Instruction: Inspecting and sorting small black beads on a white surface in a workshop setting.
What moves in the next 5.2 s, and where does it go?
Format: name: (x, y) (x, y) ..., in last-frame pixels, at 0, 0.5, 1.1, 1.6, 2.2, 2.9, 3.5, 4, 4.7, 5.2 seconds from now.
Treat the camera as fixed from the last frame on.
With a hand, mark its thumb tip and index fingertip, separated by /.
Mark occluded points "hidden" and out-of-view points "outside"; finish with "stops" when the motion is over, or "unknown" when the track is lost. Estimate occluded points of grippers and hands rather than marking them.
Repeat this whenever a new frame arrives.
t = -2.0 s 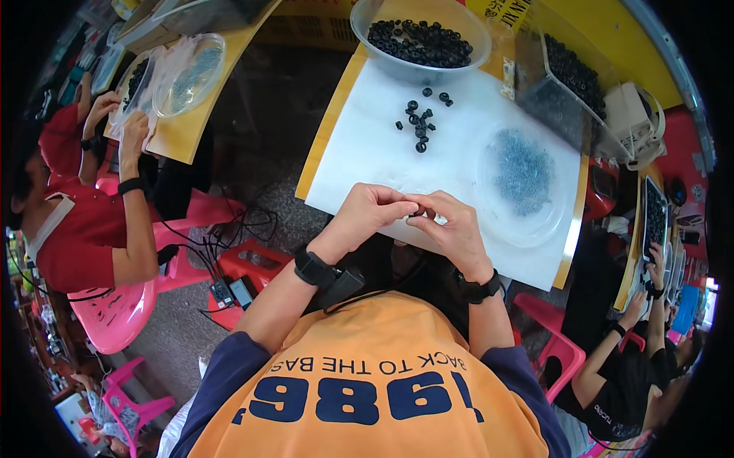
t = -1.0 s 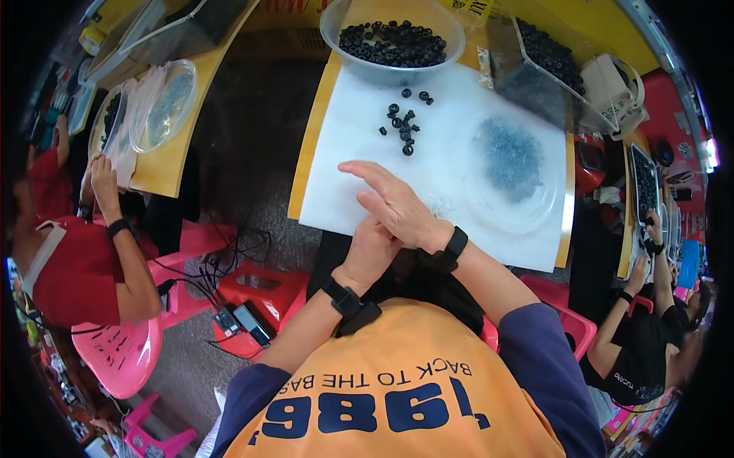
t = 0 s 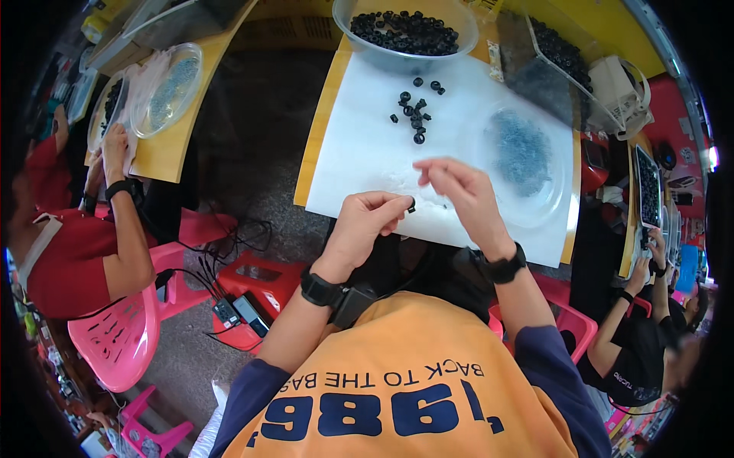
black round bead: (411, 206) (431, 230) (444, 227) (482, 203) (470, 201) (452, 211) (452, 221) (446, 210) hidden hidden
left hand: (407, 201)/(409, 212) (426, 218)/(419, 240) (433, 213)/(434, 236) (408, 206)/(421, 222) (450, 189)/(462, 208) (441, 200)/(448, 216) (444, 211)/(447, 230) (438, 211)/(443, 208) (425, 209)/(438, 207) (399, 211)/(408, 205)
right hand: (431, 176)/(417, 164) (430, 240)/(430, 218) (444, 243)/(440, 217) (484, 219)/(474, 196) (469, 224)/(468, 184) (448, 225)/(448, 192) (447, 237)/(452, 207) (453, 228)/(448, 213) (601, 84)/(579, 73) (416, 145)/(419, 133)

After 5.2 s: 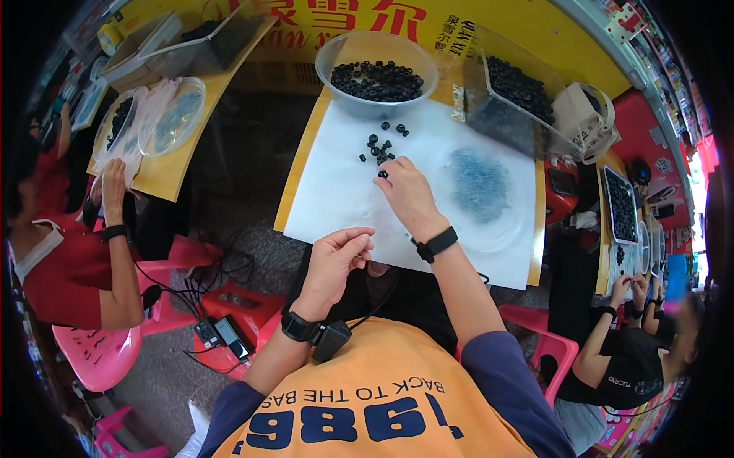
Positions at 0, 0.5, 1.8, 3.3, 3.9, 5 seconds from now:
black round bead: (383, 174) (375, 242) (389, 241) (357, 233) (359, 236) (367, 253)
left hand: (364, 237)/(373, 233) (360, 234)/(368, 231) (381, 246)/(386, 230) (349, 237)/(356, 225) (354, 239)/(359, 225) (364, 252)/(369, 235)
right hand: (382, 181)/(385, 170) (383, 251)/(380, 233) (401, 244)/(405, 235) (385, 234)/(378, 225) (378, 242)/(374, 231) (379, 262)/(376, 256)

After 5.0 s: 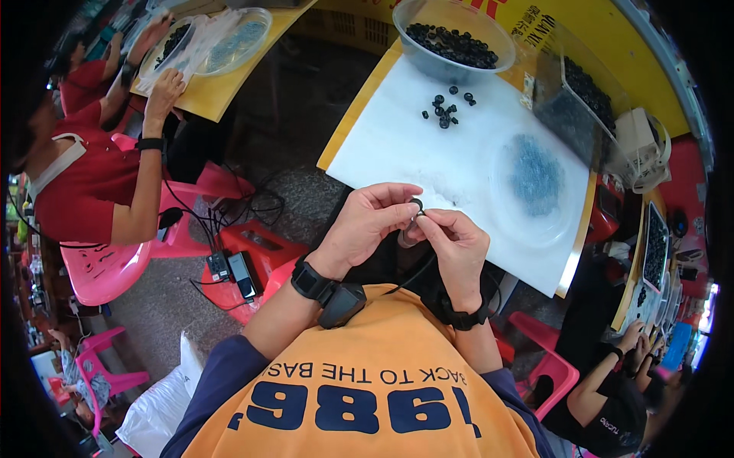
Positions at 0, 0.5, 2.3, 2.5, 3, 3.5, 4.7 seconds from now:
black round bead: (415, 206) (419, 257) (416, 247) (415, 245) (418, 241) (418, 242) (422, 251)
left hand: (410, 206)/(418, 191) (412, 256)/(424, 228) (407, 239)/(416, 229) (404, 239)/(414, 232) (405, 240)/(413, 231) (408, 242)/(416, 234) (412, 248)/(424, 233)
right hand: (423, 222)/(422, 214) (417, 269)/(417, 244) (418, 260)/(424, 243) (423, 258)/(429, 248) (421, 258)/(428, 249) (421, 258)/(428, 250) (417, 260)/(419, 241)

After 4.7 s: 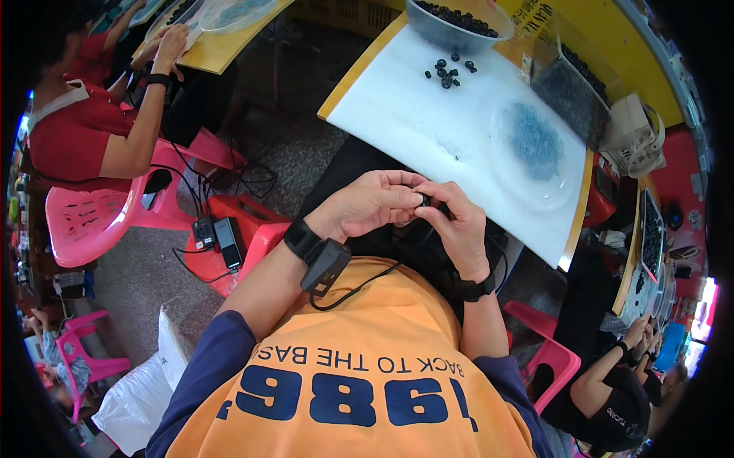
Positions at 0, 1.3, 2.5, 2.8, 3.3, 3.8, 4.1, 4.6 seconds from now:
black round bead: (424, 200) (420, 207) (437, 196) (435, 194) (441, 210) (496, 200) (659, 90) hidden
left hand: (415, 196)/(426, 185) (453, 235)/(458, 211) (426, 188)/(433, 188) (424, 187)/(432, 186) (407, 177)/(420, 181) (326, 132)/(343, 139) stops
right hand: (419, 211)/(422, 187) (416, 213)/(412, 194) (434, 208)/(447, 200) (433, 210)/(445, 197) (430, 225)/(436, 195) (490, 213)/(500, 185) (652, 95)/(656, 89) (467, 83)/(464, 74)

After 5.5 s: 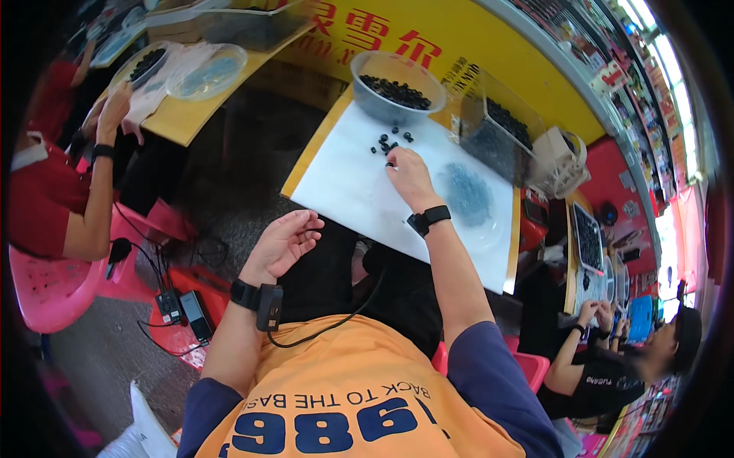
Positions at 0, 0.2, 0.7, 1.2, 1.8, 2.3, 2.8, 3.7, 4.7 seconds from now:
black round bead: (390, 165) (358, 201) (345, 252) (339, 249) (331, 243) (331, 239) (337, 243) (339, 245) (335, 237)
left hand: (302, 214)/(314, 217) (319, 226)/(328, 231) (326, 245)/(336, 236) (321, 243)/(331, 239) (314, 236)/(324, 233) (315, 235)/(324, 229) (324, 242)/(333, 234) (335, 244)/(342, 234) (333, 239)/(339, 230)
right hand: (389, 168)/(390, 160) (361, 204)/(358, 195) (349, 255)/(343, 239) (495, 237)/(493, 237) (488, 242)/(485, 244) (461, 215)/(459, 210) (439, 203)/(436, 197) (354, 249)/(353, 240) (401, 174)/(397, 171)

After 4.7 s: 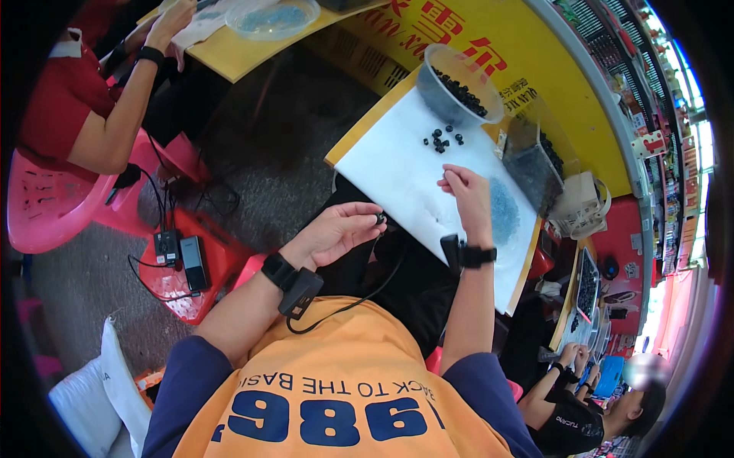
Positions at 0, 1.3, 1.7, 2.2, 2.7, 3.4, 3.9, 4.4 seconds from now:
black round bead: (381, 218) (387, 228) (385, 240) (388, 242) (403, 218) hidden hidden hidden
left hand: (371, 218)/(378, 211) (378, 225)/(388, 217) (379, 233)/(388, 234) (379, 235)/(389, 240) (397, 214)/(405, 218) (410, 212)/(413, 206) (406, 218)/(412, 205) (406, 218)/(409, 209)
right hand: (449, 173)/(445, 169) (390, 237)/(390, 227) (382, 251)/(383, 226) (382, 251)/(384, 227) (401, 230)/(410, 208) (416, 184)/(418, 168) (392, 184)/(378, 166) (400, 177)/(390, 162)

